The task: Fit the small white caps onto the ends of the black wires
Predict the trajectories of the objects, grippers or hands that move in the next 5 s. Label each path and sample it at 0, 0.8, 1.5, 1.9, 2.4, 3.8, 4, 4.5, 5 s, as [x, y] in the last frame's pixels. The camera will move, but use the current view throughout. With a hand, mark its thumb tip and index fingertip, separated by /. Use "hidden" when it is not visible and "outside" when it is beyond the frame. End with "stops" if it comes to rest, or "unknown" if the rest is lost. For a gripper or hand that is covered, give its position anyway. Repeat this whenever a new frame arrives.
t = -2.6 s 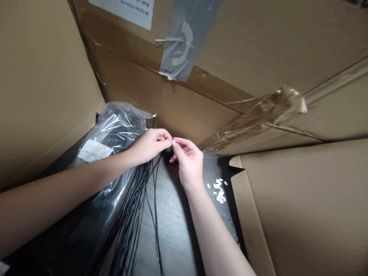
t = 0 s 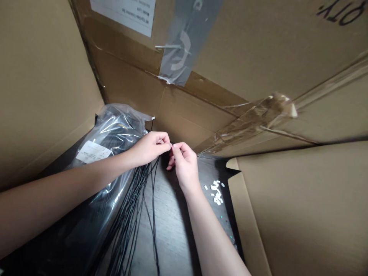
left hand: [170, 146]/[166, 151] [175, 147]/[171, 154] [174, 145]/[173, 149] [175, 145]/[175, 149] [175, 148]/[176, 146] [171, 148]/[171, 147] stops
right hand: [173, 144]/[172, 152] [177, 142]/[172, 148] [176, 144]/[172, 143] [178, 144]/[177, 147] [180, 144]/[179, 147] [175, 144]/[174, 149] stops

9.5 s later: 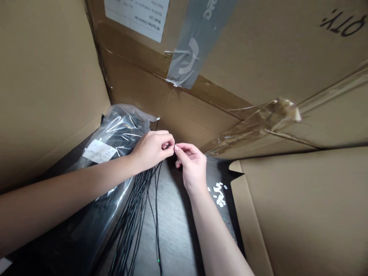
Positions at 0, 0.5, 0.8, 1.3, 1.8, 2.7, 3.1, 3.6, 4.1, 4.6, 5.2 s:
left hand: [171, 147]/[172, 150] [173, 146]/[173, 150] [172, 145]/[172, 148] [174, 146]/[174, 149] stops

